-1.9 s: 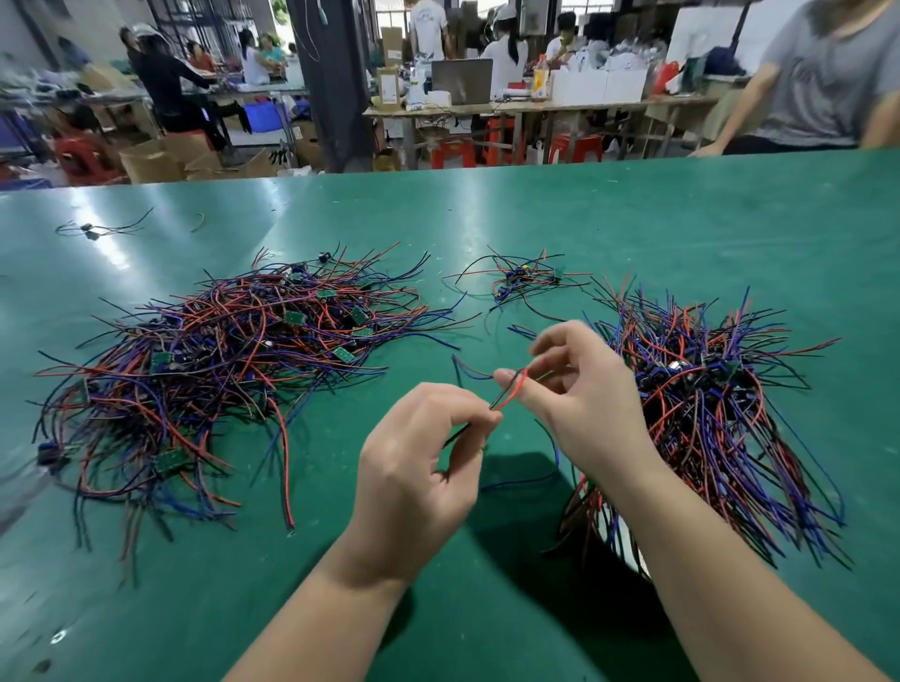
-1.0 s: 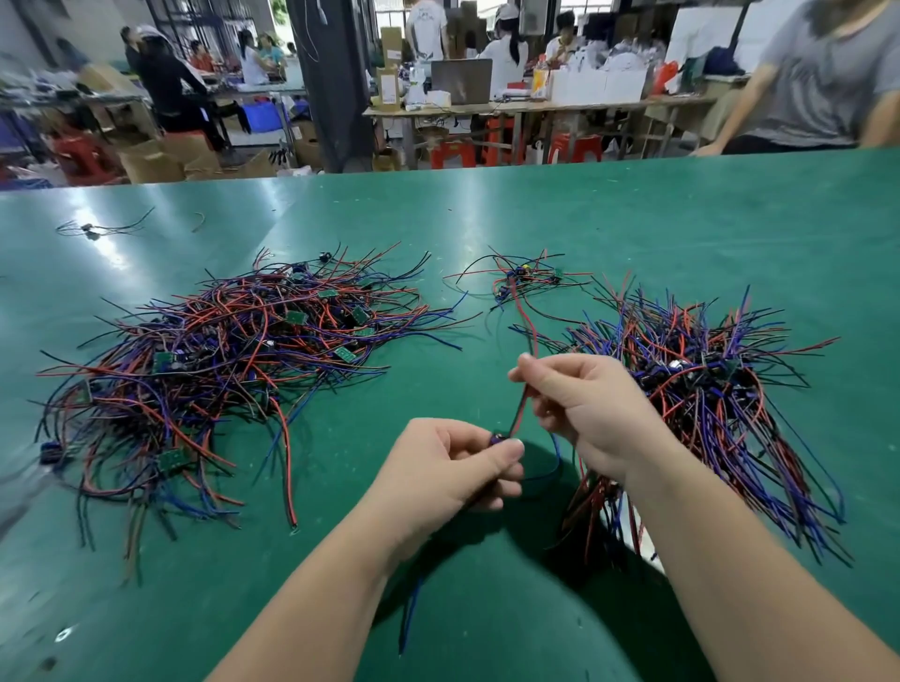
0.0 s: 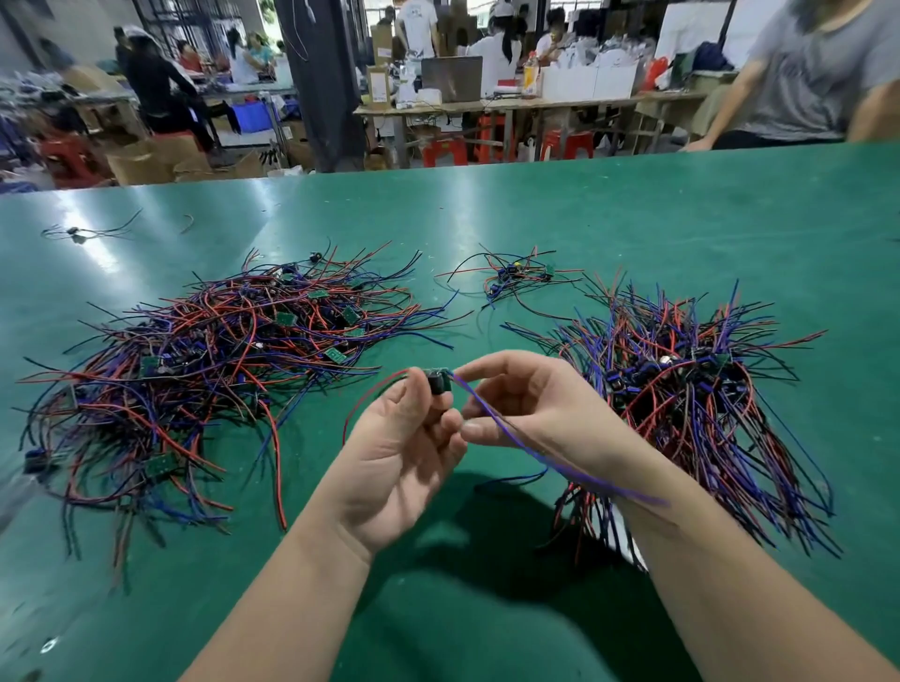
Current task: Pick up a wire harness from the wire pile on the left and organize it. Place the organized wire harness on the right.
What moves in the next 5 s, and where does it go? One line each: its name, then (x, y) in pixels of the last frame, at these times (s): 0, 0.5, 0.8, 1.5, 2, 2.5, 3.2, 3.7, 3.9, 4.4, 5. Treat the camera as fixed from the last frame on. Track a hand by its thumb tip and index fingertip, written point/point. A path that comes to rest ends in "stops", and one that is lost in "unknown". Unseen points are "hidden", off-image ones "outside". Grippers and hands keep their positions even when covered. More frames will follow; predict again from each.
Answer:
wire harness with small circuit board: (439, 381) (552, 363) (494, 439) (489, 481) (551, 356) (629, 357) hidden hidden hidden hidden hidden
wire harness with small circuit board: hidden hidden hidden hidden hidden hidden hidden (388, 384) (387, 383) (463, 414) (472, 350)
wire harness with small circuit board: hidden hidden hidden hidden hidden (312, 416) (399, 411) (422, 431) hidden hidden hidden
left hand: (422, 382)/(437, 385) (475, 398)/(465, 379) (498, 425)/(495, 435) (512, 474)/(489, 473) (401, 404)/(402, 394) (328, 405)/(342, 400) (417, 390)/(426, 364) (434, 431)/(437, 410) (423, 425)/(431, 398) (392, 356)/(416, 350) (473, 399)/(474, 396)
right hand: (459, 442)/(452, 388) (539, 333)/(533, 345) (477, 399)/(487, 410) (590, 306)/(599, 299) (540, 330)/(537, 313) (597, 334)/(587, 318) (472, 436)/(460, 414) (457, 425)/(461, 381) (453, 425)/(451, 398) (595, 290)/(579, 301) (522, 331)/(500, 349)

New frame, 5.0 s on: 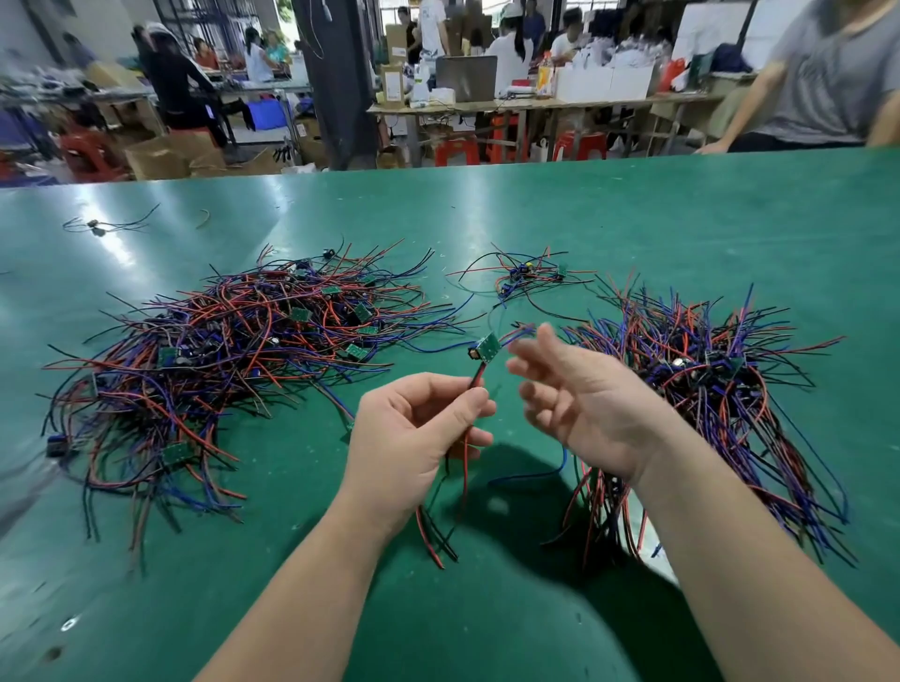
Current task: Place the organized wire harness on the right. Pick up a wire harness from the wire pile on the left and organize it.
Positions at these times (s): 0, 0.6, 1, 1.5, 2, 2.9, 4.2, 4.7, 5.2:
wire harness with small circuit board: (485, 347) (522, 368) (495, 404) (509, 445) (508, 488) (518, 375) (462, 410) (631, 358) hidden
wire harness with small circuit board: hidden (360, 431) (360, 431) (360, 431) (360, 431) (360, 431) hidden (356, 431) (495, 419)
left hand: (486, 396)/(487, 393) (502, 412)/(499, 397) (507, 411)/(502, 410) (518, 452)/(516, 449) (525, 499)/(519, 491) (503, 415)/(509, 398) (460, 388)/(461, 409) (385, 416)/(343, 403) (518, 445)/(488, 344)
right hand: (536, 330)/(513, 347) (528, 346)/(515, 341) (496, 387)/(487, 377) (527, 367)/(541, 370) (576, 323)/(602, 333) (518, 353)/(520, 359) (453, 426)/(459, 404) (602, 341)/(599, 336) (494, 399)/(485, 404)

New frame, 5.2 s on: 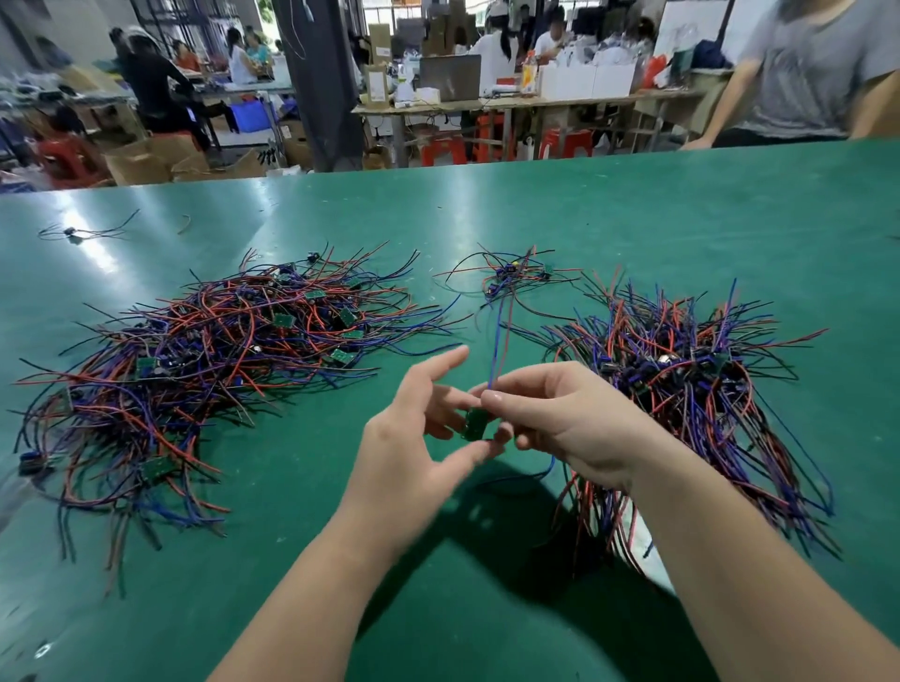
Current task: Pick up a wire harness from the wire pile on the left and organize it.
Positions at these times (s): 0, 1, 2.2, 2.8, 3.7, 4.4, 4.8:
wire harness with small circuit board: (477, 422) (506, 497) (474, 431) (456, 414) (486, 426) (474, 421) (494, 368)
left hand: (504, 447)/(470, 346) (519, 508)/(534, 499) (505, 440)/(494, 443) (445, 409)/(450, 398) (492, 418)/(499, 435) (492, 426)/(478, 430) (467, 427)/(490, 387)
right hand: (479, 401)/(470, 406) (572, 317)/(583, 323) (475, 407)/(484, 408) (524, 367)/(534, 344) (471, 405)/(476, 401) (591, 317)/(598, 325) (491, 373)/(495, 370)

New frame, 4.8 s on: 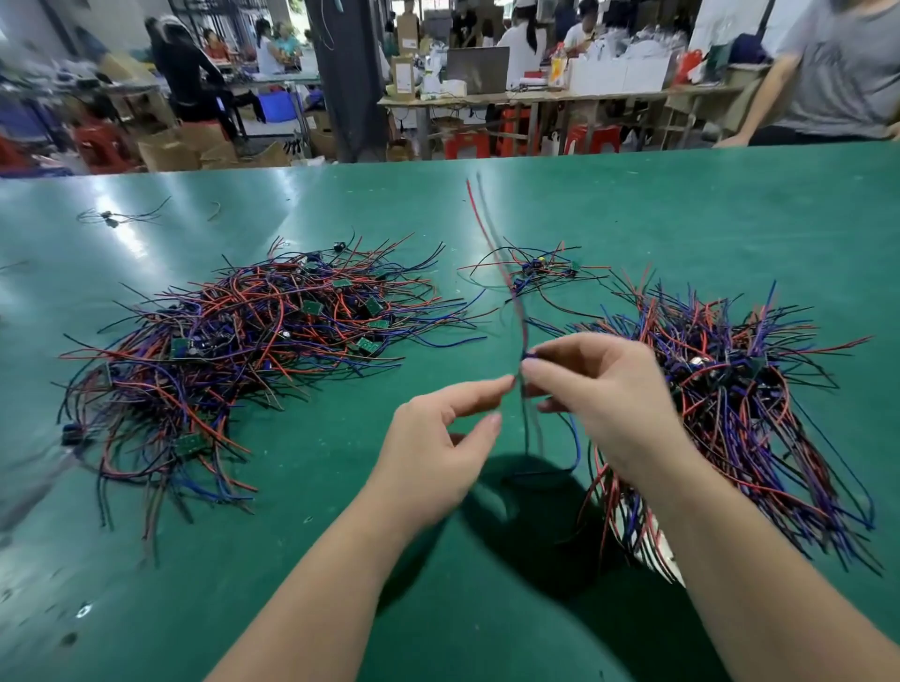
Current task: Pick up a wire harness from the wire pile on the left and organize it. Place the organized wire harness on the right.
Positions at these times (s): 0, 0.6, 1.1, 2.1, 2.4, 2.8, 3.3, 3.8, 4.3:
wire harness with small circuit board: (527, 361) (655, 333) hidden hidden hidden hidden hidden hidden hidden
wire harness with small circuit board: hidden hidden hidden (493, 333) (441, 353) (438, 359) (522, 229) (560, 294) (560, 294)
left hand: (494, 419)/(519, 381) (347, 398)/(327, 374) (327, 357)/(326, 346) (463, 359)/(494, 367) (430, 349)/(452, 329) (436, 354)/(435, 346) (379, 400)/(353, 358) (319, 386)/(325, 374) (333, 314)/(337, 319)
right hand: (521, 367)/(526, 363) (645, 317)/(643, 289) (612, 330)/(604, 311) (534, 368)/(516, 346) (483, 417)/(462, 398) (478, 421)/(481, 408) (534, 241)/(531, 212) (534, 356)/(519, 331) (498, 411)/(481, 406)

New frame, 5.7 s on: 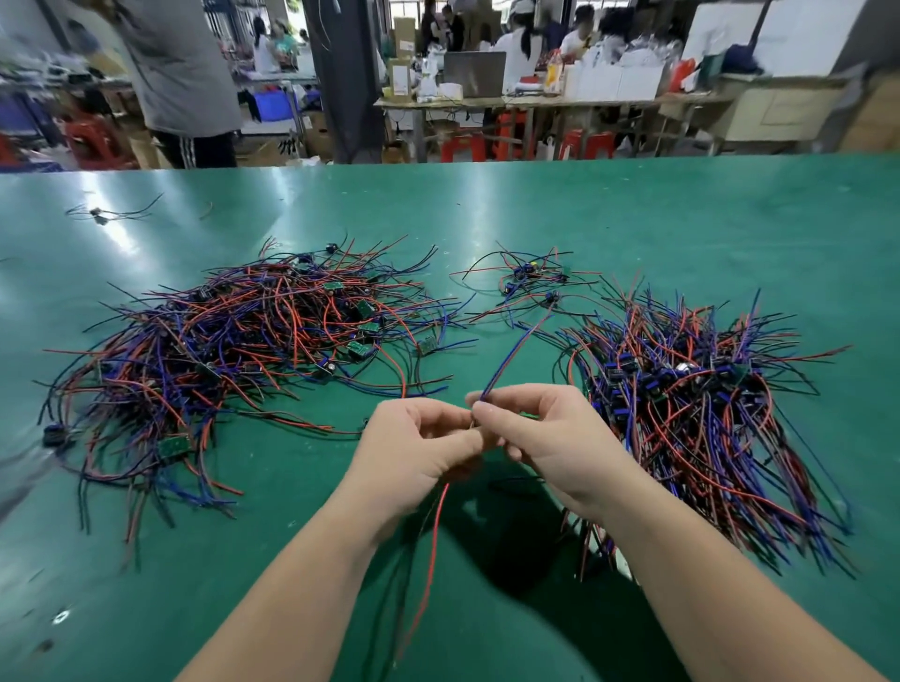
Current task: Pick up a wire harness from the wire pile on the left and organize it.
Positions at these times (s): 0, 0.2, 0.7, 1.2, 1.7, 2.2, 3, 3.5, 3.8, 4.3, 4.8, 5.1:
wire harness with small circuit board: (475, 425) (496, 449) (517, 481) (470, 380) (508, 372) (501, 421) (476, 412) (587, 325) (625, 373) stops
wire harness with small circuit board: (368, 426) (368, 426) (368, 426) (368, 426) (368, 426) hidden hidden hidden (370, 419) (482, 408) (511, 411) (521, 394)
left hand: (499, 436)/(490, 433) (509, 463)/(499, 457) (528, 495)/(530, 434) (461, 383)/(455, 370) (511, 425)/(500, 407) (504, 423)/(508, 423) (486, 406)/(484, 407) (401, 399)/(409, 368) (363, 425)/(366, 400) (495, 429)/(488, 404) (504, 421)/(501, 416) (511, 433)/(514, 418)
right hand: (470, 407)/(466, 407) (487, 398)/(488, 405) (583, 331)/(572, 331) (509, 418)/(505, 378) (518, 363)/(506, 360) (505, 364)/(498, 392) (616, 300)/(611, 311) (576, 336)/(588, 321) (623, 350)/(626, 338) (490, 396)/(489, 387) (512, 396)/(499, 384) (530, 375)/(541, 373)

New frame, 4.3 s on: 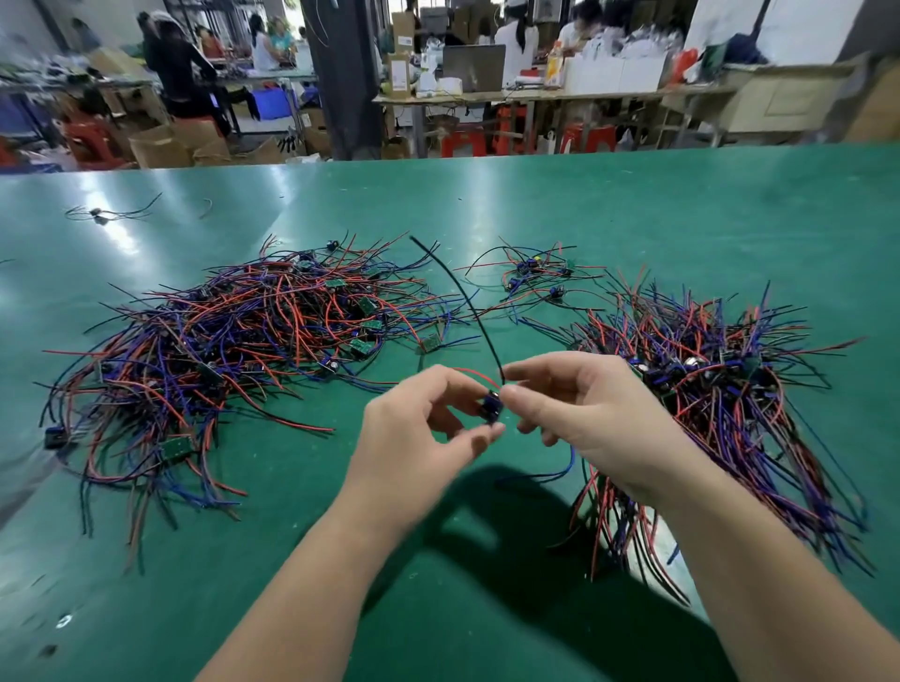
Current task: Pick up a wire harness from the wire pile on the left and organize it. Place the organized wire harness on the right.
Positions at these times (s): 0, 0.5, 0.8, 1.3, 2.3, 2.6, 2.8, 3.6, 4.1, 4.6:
wire harness with small circuit board: (489, 406) (519, 409) (529, 391) (540, 295) hidden hidden hidden hidden hidden hidden
wire harness with small circuit board: (328, 366) (328, 366) (328, 366) (328, 366) (474, 424) (525, 383) (530, 377) (506, 426) (538, 470) (487, 383)
left hand: (502, 428)/(495, 402) (511, 419)/(508, 414) (519, 432)/(521, 416) (422, 395)/(432, 381) (455, 359)/(453, 363) (419, 349)/(450, 359) (479, 385)/(505, 408) (516, 431)/(512, 432) (553, 470)/(572, 462) (512, 407)/(476, 392)
right hand: (496, 394)/(495, 385) (519, 394)/(505, 381) (537, 372)/(549, 370) (570, 260)/(576, 264) (459, 456)/(448, 412) (536, 366)/(521, 355) (539, 367)/(535, 354) (531, 368)/(541, 353) (642, 303)/(639, 318) (521, 398)/(510, 383)

